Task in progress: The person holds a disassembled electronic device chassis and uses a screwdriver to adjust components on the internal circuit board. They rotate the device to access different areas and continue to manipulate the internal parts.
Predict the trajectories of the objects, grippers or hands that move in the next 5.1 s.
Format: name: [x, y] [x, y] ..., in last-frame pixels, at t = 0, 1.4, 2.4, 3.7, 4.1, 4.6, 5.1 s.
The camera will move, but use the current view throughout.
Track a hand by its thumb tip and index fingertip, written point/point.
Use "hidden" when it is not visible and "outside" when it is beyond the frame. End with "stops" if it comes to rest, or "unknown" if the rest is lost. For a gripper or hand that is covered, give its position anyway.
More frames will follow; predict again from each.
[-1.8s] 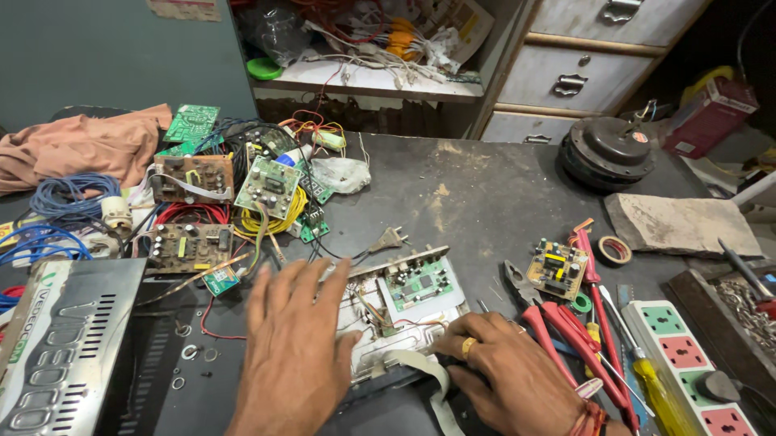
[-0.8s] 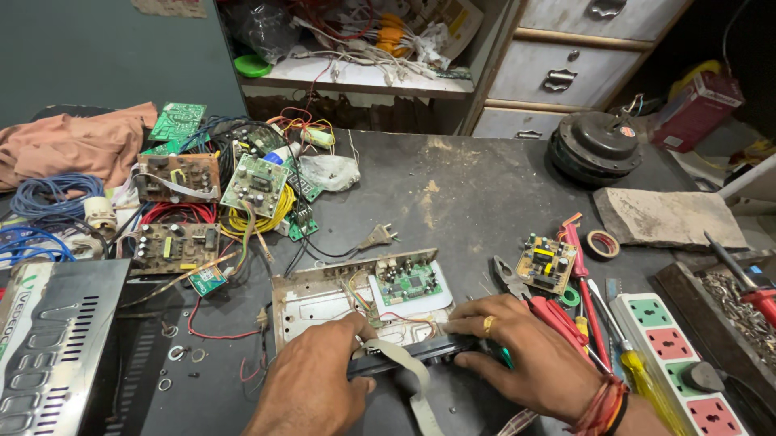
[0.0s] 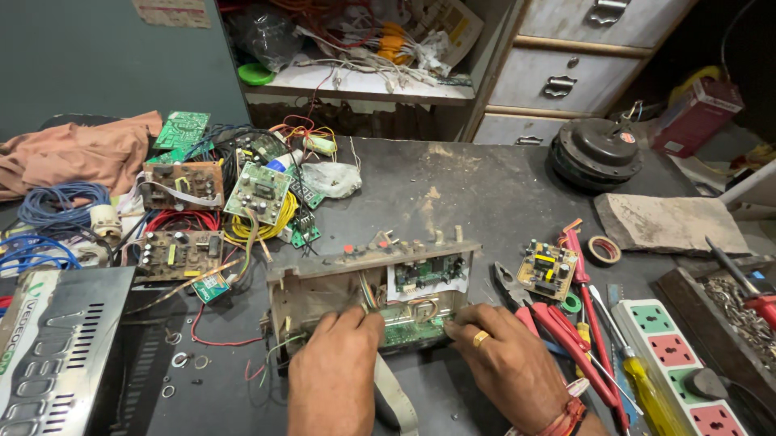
open metal device chassis with circuit boards: [373, 303] [424, 281] [391, 302] [379, 297] [401, 300] [429, 305] [429, 303]
left hand: [363, 352]/[373, 331] [402, 337]/[383, 338] [388, 318]/[390, 322] [376, 310]/[375, 307] [385, 314]/[378, 309] [404, 328]/[388, 319] [403, 336]/[396, 317]
right hand: [458, 348]/[451, 328] [487, 295]/[477, 292] [468, 313]/[456, 315] [478, 362]/[476, 355] [458, 333]/[448, 319] [435, 343]/[429, 324] [439, 339]/[432, 320]

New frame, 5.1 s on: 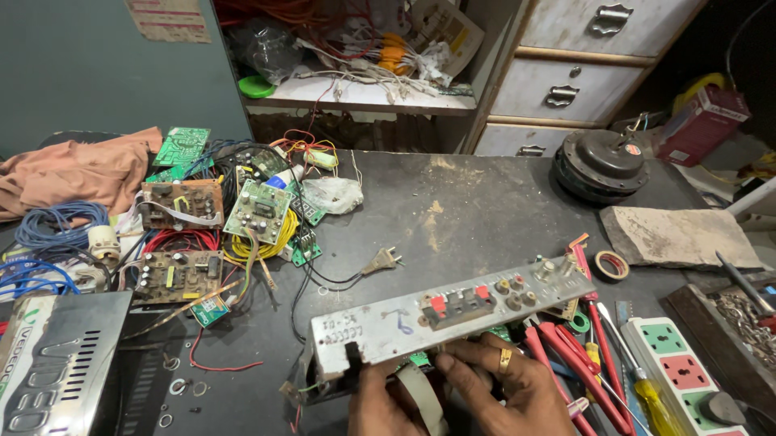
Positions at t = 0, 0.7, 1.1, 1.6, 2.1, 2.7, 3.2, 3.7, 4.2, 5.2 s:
open metal device chassis with circuit boards: [436, 329] [434, 326] [421, 319] [439, 320] [449, 324] [455, 326] [434, 317] [440, 317] [404, 299] [307, 274]
left hand: [410, 365]/[402, 342] [372, 348]/[407, 334] [435, 378]/[400, 347] [416, 359]/[408, 340] [411, 352]/[408, 342] [411, 363]/[404, 350] [394, 354]/[406, 366] [396, 344]/[393, 352] [374, 328]/[398, 325] [312, 313]/[331, 302]
right hand: [448, 369]/[440, 347] [447, 373]/[439, 355] [450, 366]/[440, 350] [457, 362]/[447, 349] [460, 365]/[451, 349] [466, 379]/[456, 357] [459, 387]/[439, 348] [457, 385]/[446, 341] [533, 331]/[531, 319] [528, 408]/[546, 397]

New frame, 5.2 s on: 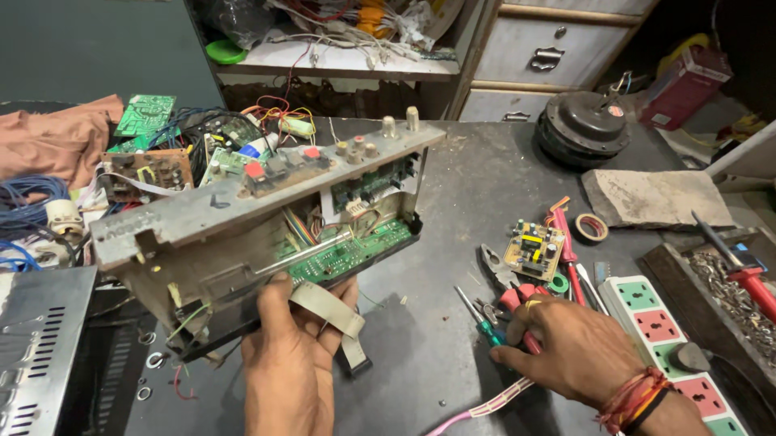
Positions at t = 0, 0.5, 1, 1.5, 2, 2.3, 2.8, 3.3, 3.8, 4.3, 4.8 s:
open metal device chassis with circuit boards: [273, 236] [296, 237] [318, 247] [389, 269] [410, 274] [411, 273] [414, 279] [402, 278] [403, 281] [406, 281] [412, 285]
green-handled screwdriver: [485, 326] [486, 318] [511, 268] [510, 218] [441, 239] [437, 247] [446, 250] [452, 252] [459, 253] [455, 255] [448, 255]
left hand: [279, 275]/[301, 265] [286, 276]/[311, 270] [298, 277]/[325, 277] [352, 291]/[378, 293] [371, 295]/[378, 299] [373, 296]/[375, 294] [377, 301]/[382, 306] [402, 330]/[392, 303] [409, 334]/[390, 303] [408, 330]/[382, 305] [420, 350]/[399, 303]
right hand: [500, 362]/[518, 352] [498, 351]/[518, 342] [525, 300]/[537, 289] [539, 252]/[563, 195] [483, 280]/[524, 227] [475, 284]/[513, 235] [477, 284]/[509, 235] [479, 285]/[510, 234] [481, 284]/[512, 234] [478, 284]/[507, 234] [473, 285]/[500, 232]

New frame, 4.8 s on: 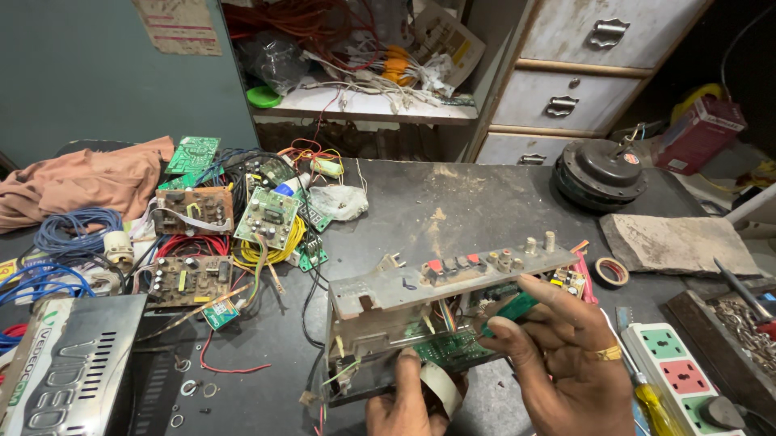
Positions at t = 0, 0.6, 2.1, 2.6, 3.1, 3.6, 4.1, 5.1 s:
green-handled screwdriver: [503, 317] [491, 317] [485, 328] [473, 332] [474, 330] [472, 329] [473, 328] [467, 330]
left hand: [444, 392]/[424, 342] [426, 357]/[418, 348] [443, 401]/[422, 372] [411, 352]/[431, 364] [408, 352]/[427, 361] [412, 349]/[433, 359] [429, 362]/[433, 352] [421, 359]/[439, 361]
right hand: [505, 331]/[530, 280] [493, 336]/[511, 287] [495, 340]/[498, 294] [478, 344]/[478, 303] [478, 336]/[480, 298] [480, 337]/[476, 294] [480, 334]/[477, 292] [473, 336]/[470, 296]

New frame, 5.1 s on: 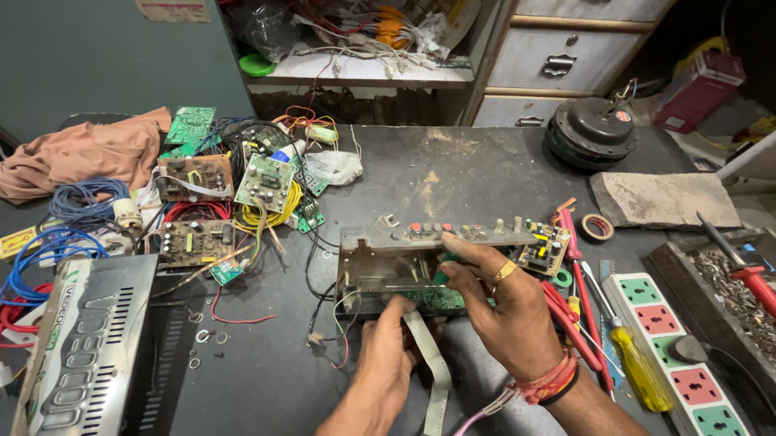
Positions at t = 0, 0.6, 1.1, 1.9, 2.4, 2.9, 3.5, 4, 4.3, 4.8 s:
open metal device chassis with circuit boards: [424, 272] [426, 274] [408, 275] [387, 279] [394, 267] [396, 267] [395, 267] [398, 283] stops
green-handled screwdriver: [444, 270] [444, 271] [436, 264] [421, 283] [427, 270] [420, 275] [414, 278] [439, 284] [438, 283] [431, 289]
left hand: [408, 302]/[425, 305] [408, 302]/[423, 307] [394, 304]/[412, 301] [375, 300]/[397, 297] [380, 293]/[400, 296] [384, 293]/[402, 297] [376, 289]/[395, 293] [389, 311]/[404, 306] stops
right hand: [449, 275]/[446, 239] [449, 274]/[449, 243] [443, 275]/[438, 238] [419, 279]/[414, 250] [434, 269]/[430, 233] [428, 267]/[422, 234] [421, 277]/[415, 245] [446, 282]/[439, 251] [442, 279]/[437, 249] [431, 281]/[427, 253]

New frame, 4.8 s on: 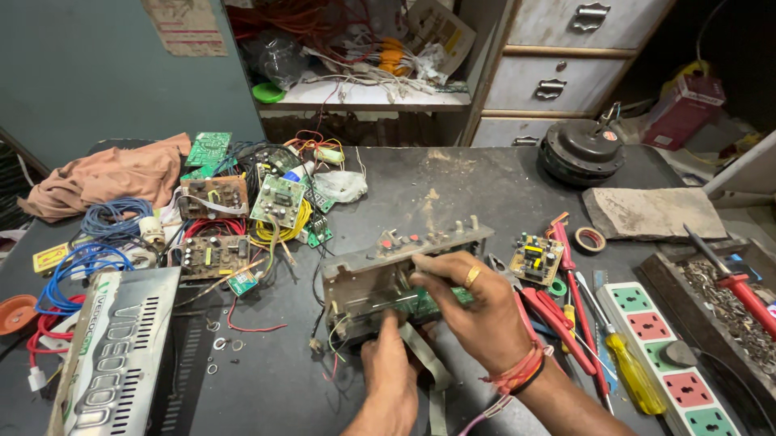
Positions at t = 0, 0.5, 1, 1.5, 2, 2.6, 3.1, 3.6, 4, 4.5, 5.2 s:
green-handled screwdriver: [423, 291] [430, 286] [427, 287] [429, 290] [427, 291] [429, 294] [507, 328] [504, 325] [508, 303] [473, 307] [474, 317]
right hand: [423, 284]/[419, 259] [430, 276]/[429, 255] [430, 277]/[426, 254] [429, 280]/[425, 253] [432, 284]/[422, 248] [424, 287]/[419, 246] [483, 334]/[483, 328] [487, 339]/[485, 326] [478, 309]/[475, 303] [449, 309]/[446, 303] [461, 322]/[444, 308]

